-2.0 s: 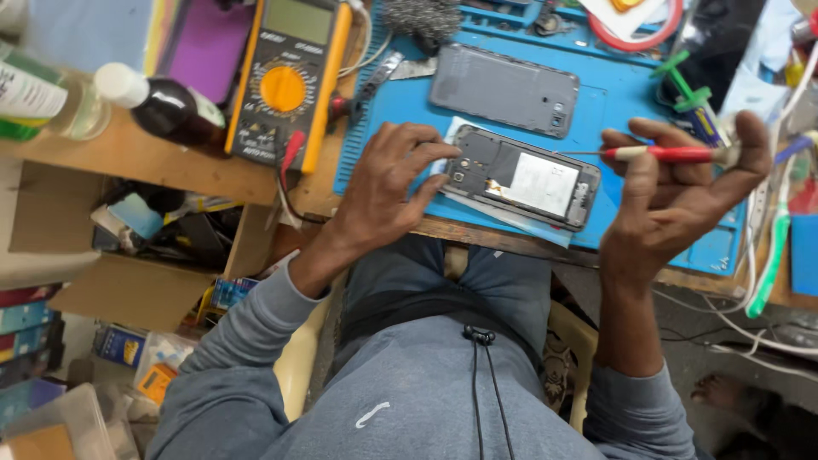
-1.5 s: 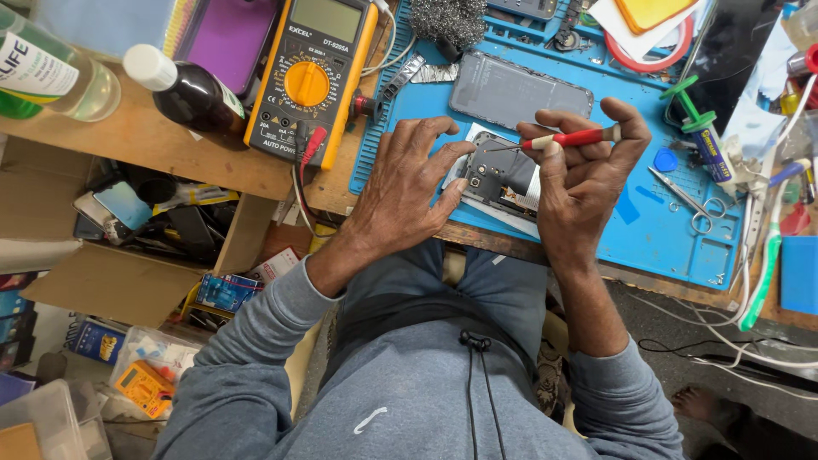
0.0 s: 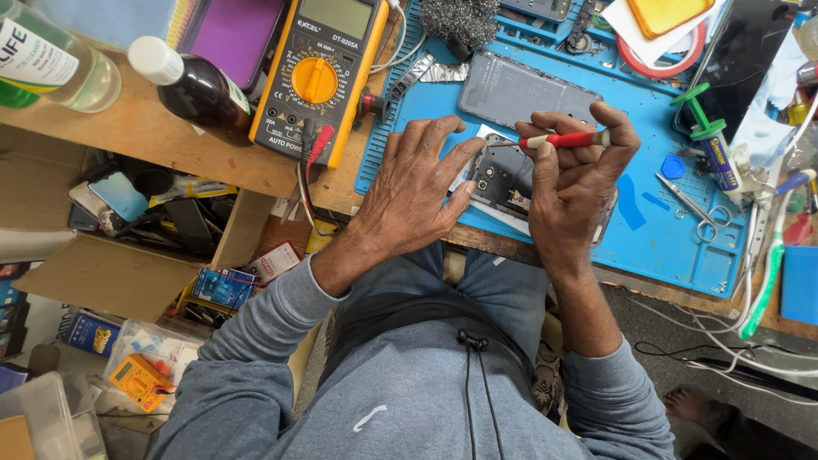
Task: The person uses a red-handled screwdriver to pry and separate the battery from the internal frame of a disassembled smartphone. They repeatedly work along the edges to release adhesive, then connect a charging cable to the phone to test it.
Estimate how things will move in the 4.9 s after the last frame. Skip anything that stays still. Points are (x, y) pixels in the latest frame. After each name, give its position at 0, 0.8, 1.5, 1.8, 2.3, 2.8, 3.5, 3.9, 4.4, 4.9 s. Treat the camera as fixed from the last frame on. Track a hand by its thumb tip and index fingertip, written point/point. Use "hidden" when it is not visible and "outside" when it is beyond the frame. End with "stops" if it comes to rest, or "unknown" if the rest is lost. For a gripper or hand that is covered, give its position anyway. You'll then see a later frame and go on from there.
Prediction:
red-handled precision screwdriver: (560, 141) (533, 122) (535, 108) (524, 98) (526, 82) (534, 84) (763, 250) outside outside (806, 308)
left hand: (468, 187)/(477, 137) (484, 196)/(489, 151) (482, 196)/(495, 154) (481, 195)/(493, 154) (484, 193)/(498, 146) (472, 192)/(489, 145) (456, 180)/(477, 116) (440, 181)/(435, 112) (437, 187)/(428, 114) (513, 239)/(557, 169)
right hand: (540, 142)/(589, 114) (517, 133)/(534, 87) (504, 110)/(530, 63) (509, 106)/(533, 45) (504, 103)/(518, 34) (502, 99)/(543, 19) (764, 243)/outside outside outside (795, 292)/outside

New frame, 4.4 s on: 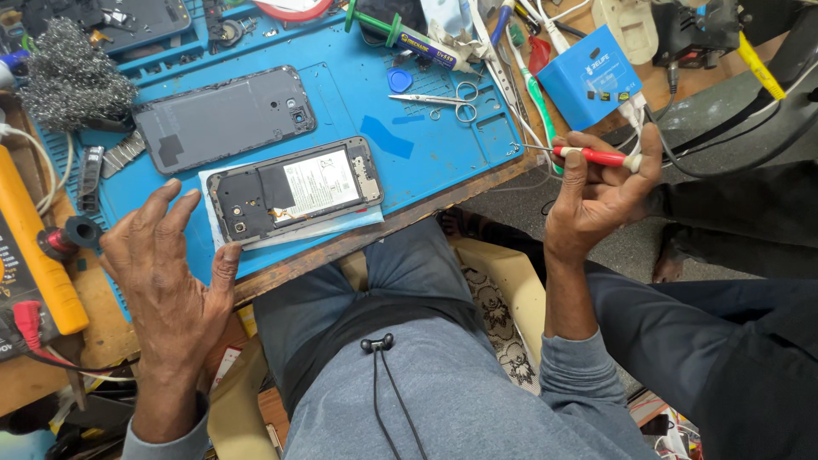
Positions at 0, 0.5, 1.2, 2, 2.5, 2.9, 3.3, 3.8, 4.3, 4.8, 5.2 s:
red-handled precision screwdriver: (588, 155) (522, 144) (436, 137) (442, 162) (400, 164) (426, 144) (409, 147) (381, 150) (356, 135) (358, 141) (357, 143)
left hand: (245, 244)/(193, 204) (322, 239)/(304, 178) (327, 222)/(333, 171) (304, 157)/(318, 167) (298, 157)/(318, 173) (320, 183)/(324, 158) (351, 226)/(341, 191) (357, 233)/(344, 189) (388, 257)/(373, 184) stops
right hand: (573, 149)/(645, 137) (509, 140)/(586, 112) (419, 135)/(474, 89) (427, 160)/(522, 118) (385, 171)/(455, 131) (405, 149)/(476, 103) (392, 154)/(432, 108) (370, 156)/(379, 106) (347, 149)/(335, 117) (340, 153)/(324, 113) (351, 161)/(338, 115)

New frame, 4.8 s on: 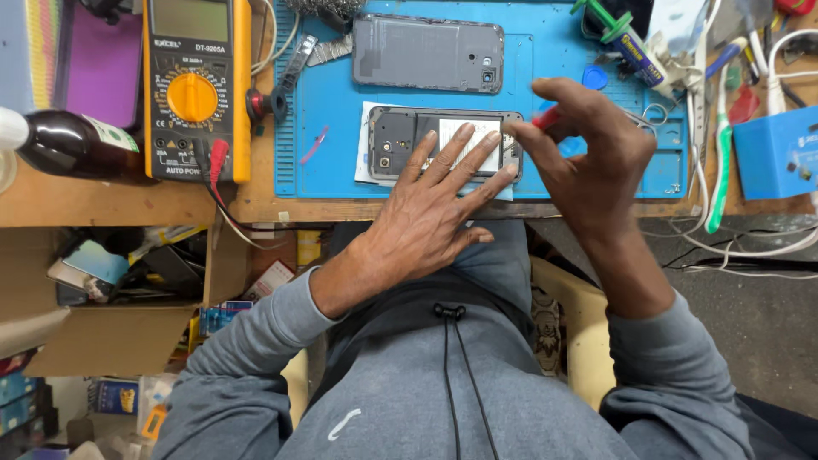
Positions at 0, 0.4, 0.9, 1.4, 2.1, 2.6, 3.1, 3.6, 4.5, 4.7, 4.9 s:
red-handled precision screwdriver: (543, 121) (537, 123) (534, 123) (708, 143) (742, 210) (667, 153) (593, 94) (590, 91) (581, 101) (580, 101) (589, 100)
left hand: (490, 241)/(516, 167) (488, 244)/(516, 169) (487, 240)/(514, 166) (477, 237)/(504, 171) (468, 244)/(485, 176) (481, 211)/(477, 140) (485, 213)/(484, 139) (493, 204)/(492, 128) (491, 204)/(493, 127) (491, 200)/(497, 128) (491, 195)/(496, 127)
right hand: (514, 126)/(531, 83) (517, 137)/(538, 90) (513, 133)/(532, 84) (659, 141)/(776, 125) (720, 197)/outside (640, 139)/(751, 129) (561, 93)/(644, 48) (556, 89)/(638, 44) (542, 98)/(626, 59) (545, 93)/(629, 55) (554, 97)/(641, 59)

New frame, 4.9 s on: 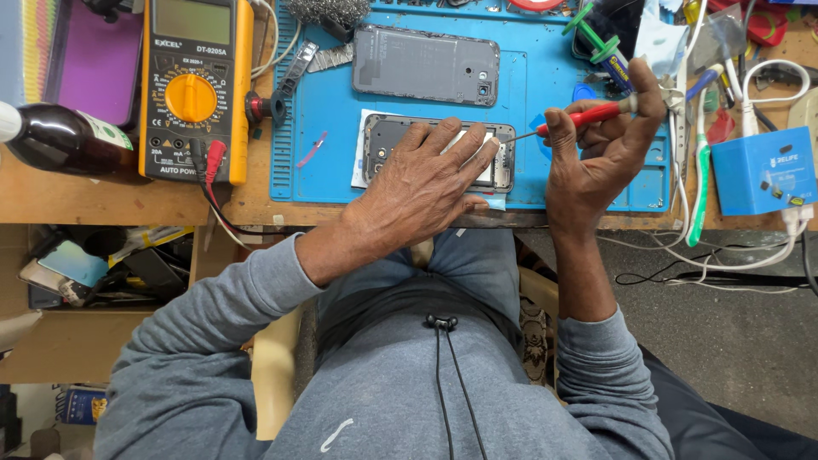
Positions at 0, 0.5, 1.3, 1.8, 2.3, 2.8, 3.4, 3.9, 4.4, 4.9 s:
red-handled precision screwdriver: (579, 118) (570, 122) (522, 120) (514, 118) (531, 117) (509, 118) (654, 143) (722, 233) (714, 225) (592, 145)
left hand: (485, 207)/(491, 141) (482, 214)/(485, 141) (484, 230)/(483, 139) (476, 229)/(479, 140) (478, 230)/(478, 142) (479, 230)/(478, 140) (465, 216)/(467, 135) (439, 193)/(439, 128) (441, 193)/(441, 127) (472, 195)/(483, 147)
right hand: (546, 114)/(628, 81) (530, 120)/(608, 83) (503, 132)/(525, 81) (494, 135)/(511, 81) (500, 124)/(530, 76) (489, 127)/(502, 75) (615, 144)/(732, 117) (701, 220)/(801, 238) (691, 213)/(794, 223) (574, 139)/(648, 118)

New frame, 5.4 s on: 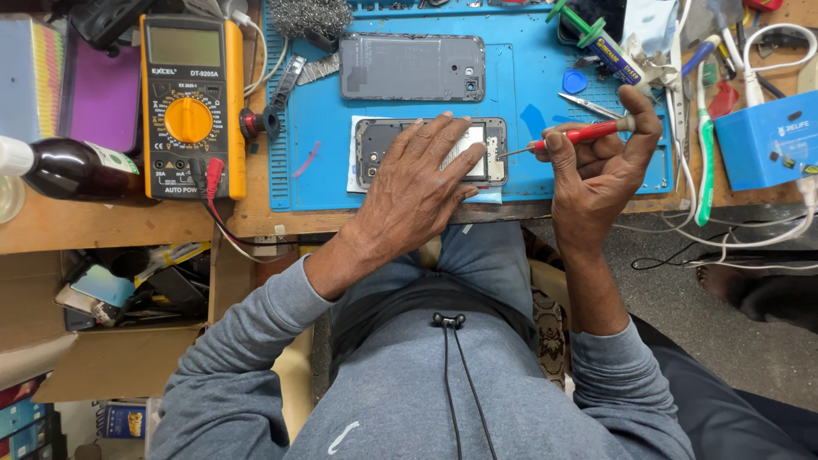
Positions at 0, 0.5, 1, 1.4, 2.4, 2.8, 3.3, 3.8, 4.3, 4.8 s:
red-handled precision screwdriver: (575, 135) (577, 138) (574, 140) (540, 138) (528, 130) (535, 131) (513, 137) (764, 181) (727, 201) (700, 164)
left hand: (474, 190)/(479, 148) (475, 189)/(491, 150) (474, 188)/(489, 155) (476, 190)/(485, 136) (453, 189)/(486, 148) (458, 192)/(487, 147) (453, 186)/(481, 150) (445, 190)/(469, 157) (444, 195)/(468, 158) (457, 190)/(466, 133)
right hand: (550, 132)/(620, 103) (555, 134)/(625, 106) (554, 136)/(625, 111) (519, 147)/(557, 101) (500, 141)/(523, 93) (504, 137)/(532, 95) (495, 144)/(515, 107) (741, 174)/outside (700, 189)/(791, 184) (663, 149)/(760, 127)

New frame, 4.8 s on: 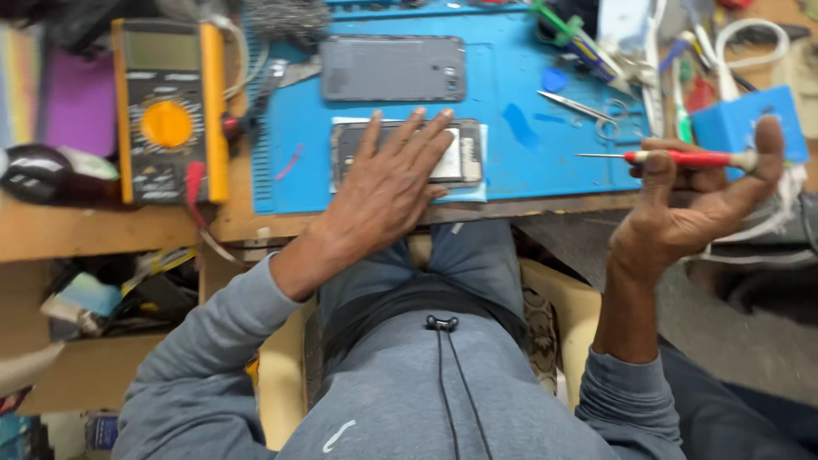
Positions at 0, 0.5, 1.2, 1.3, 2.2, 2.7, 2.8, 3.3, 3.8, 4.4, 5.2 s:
red-handled precision screwdriver: (677, 158) (547, 96) (544, 95) (544, 96) (544, 98) (500, 96) (485, 100) (483, 97) (484, 101) (491, 90) (487, 94)
left hand: (442, 189)/(449, 132) (449, 192)/(449, 133) (451, 194)/(453, 122) (456, 194)/(457, 121) (457, 195)/(453, 124) (451, 200)/(455, 125) stops
right hand: (641, 145)/(732, 121) (521, 96)/(582, 58) (521, 96)/(581, 59) (522, 96)/(583, 58) (522, 98)/(585, 63) (488, 108)/(511, 60) (482, 109)/(487, 63) (469, 104)/(479, 59) (477, 107)/(481, 62) (465, 99)/(487, 45) (466, 109)/(486, 51)

